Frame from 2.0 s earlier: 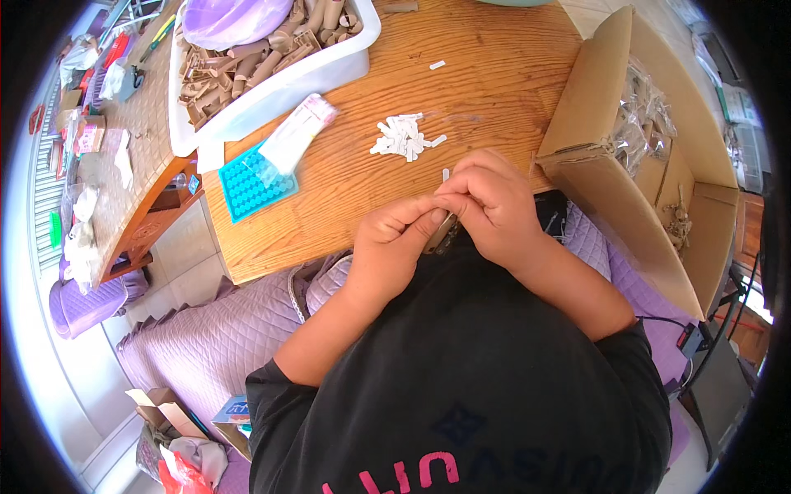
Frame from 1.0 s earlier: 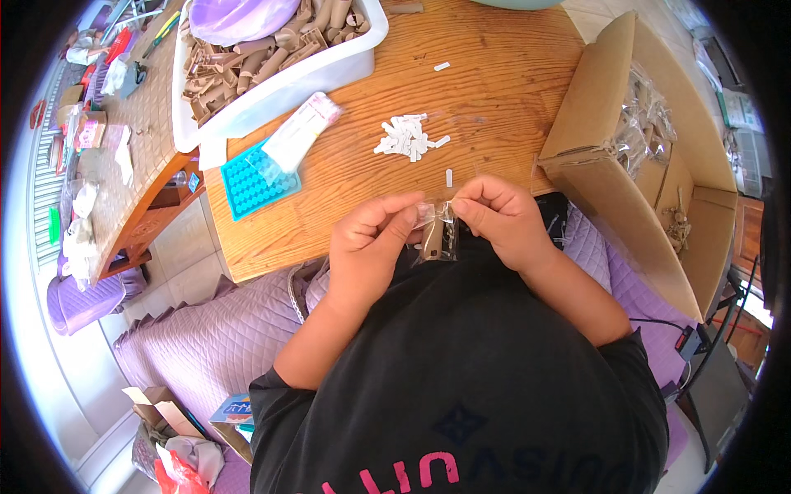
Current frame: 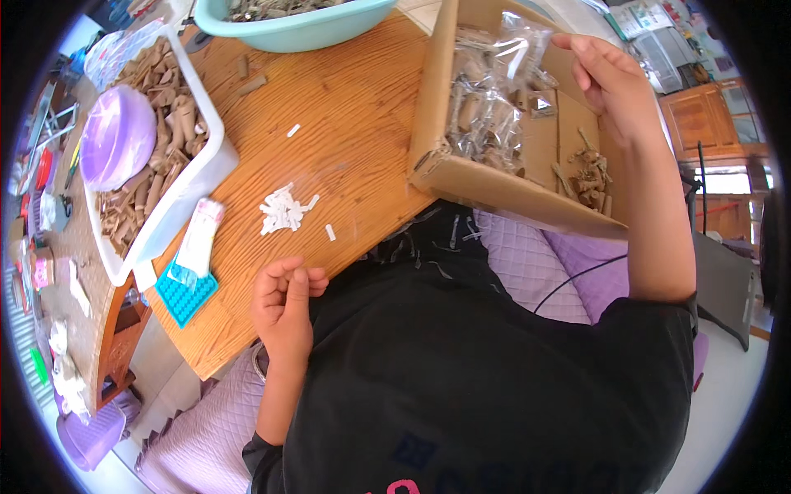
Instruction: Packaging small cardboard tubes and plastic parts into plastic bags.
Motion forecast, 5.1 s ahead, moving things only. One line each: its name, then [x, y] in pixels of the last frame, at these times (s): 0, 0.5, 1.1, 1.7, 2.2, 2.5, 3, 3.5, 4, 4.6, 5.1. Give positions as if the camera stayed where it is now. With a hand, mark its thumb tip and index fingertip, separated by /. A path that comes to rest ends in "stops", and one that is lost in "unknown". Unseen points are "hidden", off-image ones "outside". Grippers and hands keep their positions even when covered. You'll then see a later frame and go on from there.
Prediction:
clear bag packed with a cardboard tube: [522, 52] [506, 55] [506, 55] hidden hidden hidden hidden hidden hidden hidden hidden
brown cardboard tube: hidden hidden hidden [351, 285] [295, 260] [274, 274] [257, 256] [251, 251] [245, 255] [235, 261] [233, 265]
brown cardboard tube: hidden hidden hidden [317, 302] [262, 301] [227, 287] [235, 293] [244, 297] [258, 305] stops
small bundle of twine: hidden hidden hidden [315, 294] [278, 281] [258, 263] [267, 265] [262, 263] [258, 263] [267, 289] [264, 297]
small bundle of twine: hidden hidden hidden [302, 272] [268, 272] [251, 285] [256, 266] [252, 264] [252, 265] [250, 262] [243, 262]
left hand: [299, 270]/[299, 260] [304, 264]/[302, 256] [315, 263]/[316, 254] [268, 264]/[337, 232] [256, 268]/[266, 256] [242, 268]/[245, 262] [261, 276]/[246, 273] [268, 276]/[248, 278] [255, 281]/[256, 278] [248, 281]/[243, 271] [240, 281]/[239, 275]
right hand: [575, 45]/[562, 51] [601, 162]/[592, 154] [639, 106]/[641, 104] [357, 268]/[356, 253] [299, 265]/[298, 255] [278, 262]/[268, 242] [267, 247]/[265, 245] [270, 255]/[266, 250] [268, 241]/[265, 243] [271, 261]/[271, 265] [271, 273]/[268, 274]

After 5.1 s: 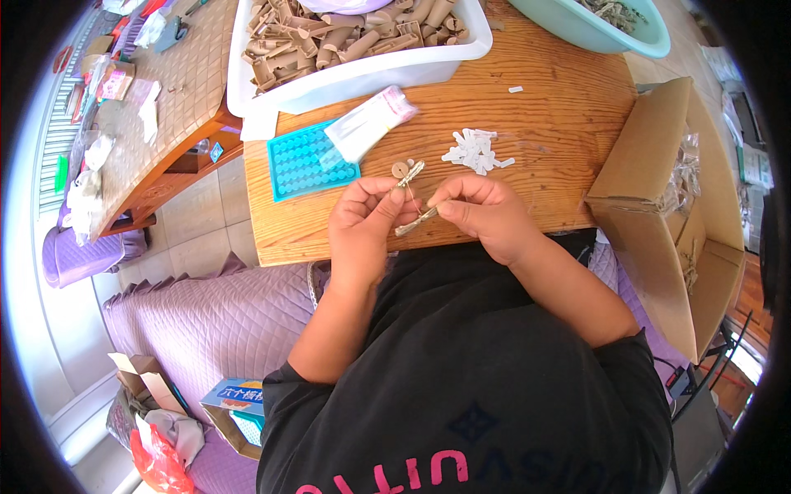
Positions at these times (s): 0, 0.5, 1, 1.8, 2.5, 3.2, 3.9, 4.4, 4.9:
brown cardboard tube: [399, 170] [396, 170] [391, 170] [402, 171] [400, 162] [427, 164] [458, 168] [473, 188] [504, 204]
small bundle of twine: [417, 221] [426, 216] [430, 190] [419, 217] [445, 178] [470, 139] [477, 146] [478, 216] [501, 227]
left hand: [396, 191]/[395, 184] [394, 189]/[393, 185] [399, 193]/[396, 188] [406, 192]/[407, 185] [404, 185]/[403, 182] [388, 179]/[384, 176] [466, 182]/[453, 149] [472, 204]/[476, 170] [484, 227]/[480, 189]
right hand: [442, 203]/[435, 201] [433, 230]/[422, 208] [452, 188]/[432, 143] [419, 236]/[402, 179] [428, 222]/[413, 175] [499, 139]/[493, 147] [515, 151]/[503, 162] [496, 207]/[491, 182] [524, 216]/[516, 191]

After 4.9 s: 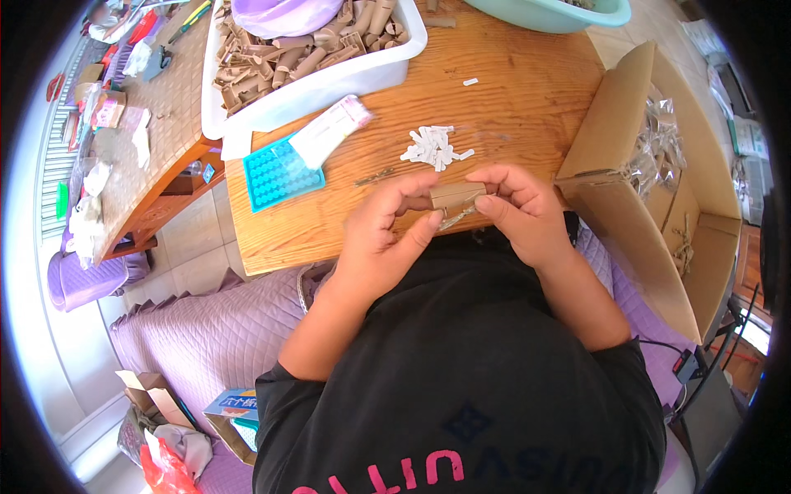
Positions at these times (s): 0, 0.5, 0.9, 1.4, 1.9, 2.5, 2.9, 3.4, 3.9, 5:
brown cardboard tube: [457, 194] [462, 223] [470, 208] [471, 202] [483, 191] [467, 207] [467, 226] [457, 233] [447, 235] [450, 241]
small bundle of twine: [457, 217] [460, 235] [455, 226] [457, 220] [468, 208] [459, 222] [460, 245] [461, 238] [463, 242] [465, 245]
small clear plastic bag: hidden hidden hidden hidden [369, 194] [439, 209] [449, 250] [451, 234] stops
left hand: [439, 219]/[430, 182] [447, 232]/[449, 209] [414, 198]/[403, 172] [297, 147]/[280, 151] [343, 195]/[342, 198] [437, 227]/[434, 211] [457, 242]/[461, 220] [455, 223]/[458, 196] [442, 207]/[450, 193] [433, 217]/[430, 211]
right hand: [480, 204]/[470, 179] [476, 238]/[477, 209] [481, 221]/[484, 198] [484, 216]/[487, 193] [493, 205]/[499, 180] [481, 221]/[483, 197] [483, 231]/[475, 211] [476, 230]/[472, 218] [473, 208]/[473, 195] [472, 210]/[466, 209]

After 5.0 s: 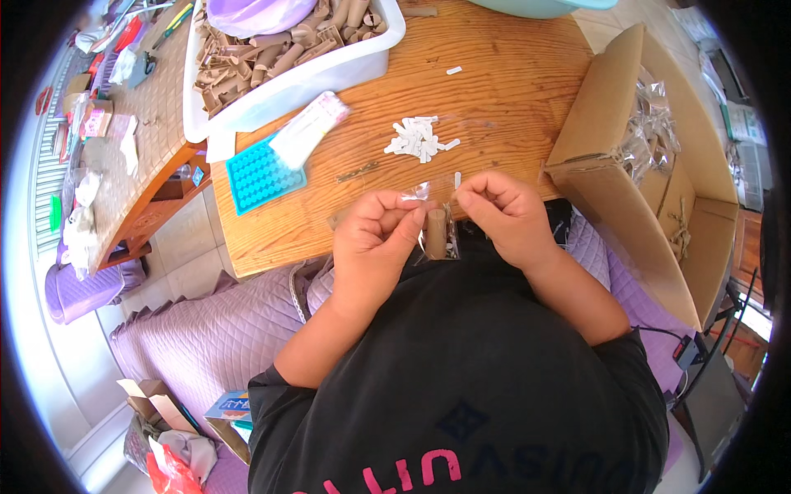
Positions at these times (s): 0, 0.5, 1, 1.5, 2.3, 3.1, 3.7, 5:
brown cardboard tube: [436, 233] [441, 243] [450, 245] hidden hidden hidden hidden hidden
brown cardboard tube: [339, 220] [339, 220] [339, 220] [339, 220] [401, 227] [436, 226] [449, 210] [450, 208]
small bundle of twine: [358, 172] [358, 172] [358, 172] [358, 172] [434, 181] [423, 217] [435, 195] [439, 185]
small clear plastic bag: [436, 226] [441, 238] [450, 240] hidden hidden hidden hidden hidden
left hand: [418, 210]/[414, 204] [415, 213]/[423, 203] [430, 223]/[428, 197] [325, 201]/[312, 190] [400, 247]/[399, 216] [425, 243]/[421, 204] [281, 146]/[268, 157] [361, 207]/[359, 208]
right hand: [458, 201]/[452, 200] [464, 206]/[454, 206] [471, 226]/[467, 224] [709, 123]/[709, 107] [462, 205]/[466, 161] [458, 236]/[450, 219] [466, 220]/[462, 197] [470, 222]/[473, 195]

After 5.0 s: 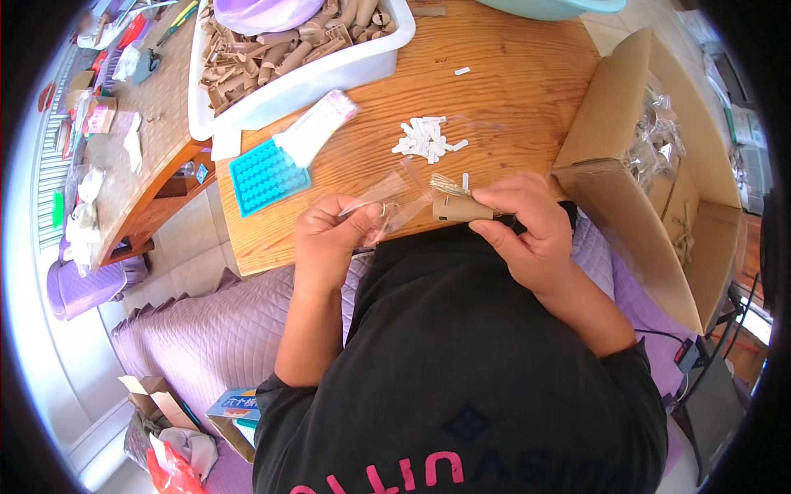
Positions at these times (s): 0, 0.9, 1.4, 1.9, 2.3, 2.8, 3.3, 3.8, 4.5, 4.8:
brown cardboard tube: [462, 210] [457, 228] [458, 228] [441, 246] [444, 249] [455, 242] [443, 229] [453, 235] [455, 247] [582, 247]
small bundle of twine: [449, 186] [432, 217] [437, 226] [433, 236] [431, 244] [441, 241] [425, 230] [434, 237] [440, 247] [556, 248]
small clear plastic bag: [393, 201] [428, 227] [447, 239] [441, 243] [440, 247] [451, 239] [437, 228] [445, 234] [449, 243] [569, 240]
left hand: [370, 206]/[368, 207] [434, 243]/[437, 225] [454, 246]/[460, 225] [451, 229]/[457, 210] [435, 211]/[453, 210] [445, 217]/[457, 209] [426, 208]/[439, 200] [426, 210]/[436, 198] [435, 227]/[437, 208] [408, 194]/[397, 158]
right hand: [480, 224]/[484, 197] [474, 236]/[470, 212] [469, 230]/[455, 209] [465, 237]/[457, 209] [466, 231]/[458, 221] [452, 208]/[456, 197] [551, 147]/[538, 147] [470, 210]/[462, 211] [468, 218]/[456, 215] [615, 224]/[610, 209]

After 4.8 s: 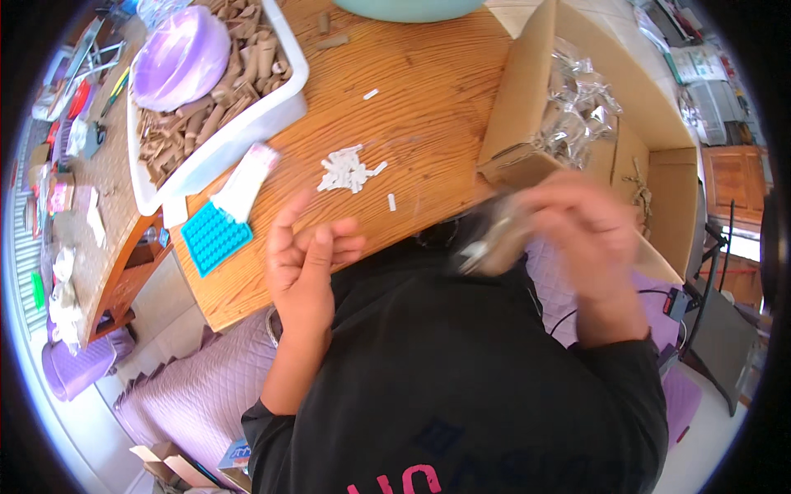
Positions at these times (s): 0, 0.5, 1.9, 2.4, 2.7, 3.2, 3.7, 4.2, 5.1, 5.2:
brown cardboard tube: hidden hidden [409, 233] [411, 246] [412, 252] [412, 221] [406, 227] [399, 214] [389, 223] [390, 225]
small bundle of twine: hidden hidden [446, 220] [409, 264] [408, 257] [405, 243] [401, 247] [393, 233] [384, 240] [385, 242]
small clear plastic bag: hidden hidden hidden hidden hidden hidden hidden [293, 234] [346, 241] [348, 241]
left hand: [331, 229]/[317, 196] [333, 222]/[334, 203] [390, 243]/[403, 220] [397, 267]/[396, 244] [398, 268]/[395, 247] [236, 194]/[212, 203] [221, 203]/[217, 202] [283, 245]/[282, 248] [341, 253]/[337, 253] [344, 254]/[340, 252]
right hand: [538, 211]/[531, 197] [649, 158]/[649, 154] [454, 214]/[445, 200] [431, 251]/[424, 228] [424, 260]/[419, 235] [427, 231]/[425, 209] [421, 233]/[418, 213] [414, 223]/[413, 202] [408, 232]/[406, 209] [409, 237]/[406, 214]

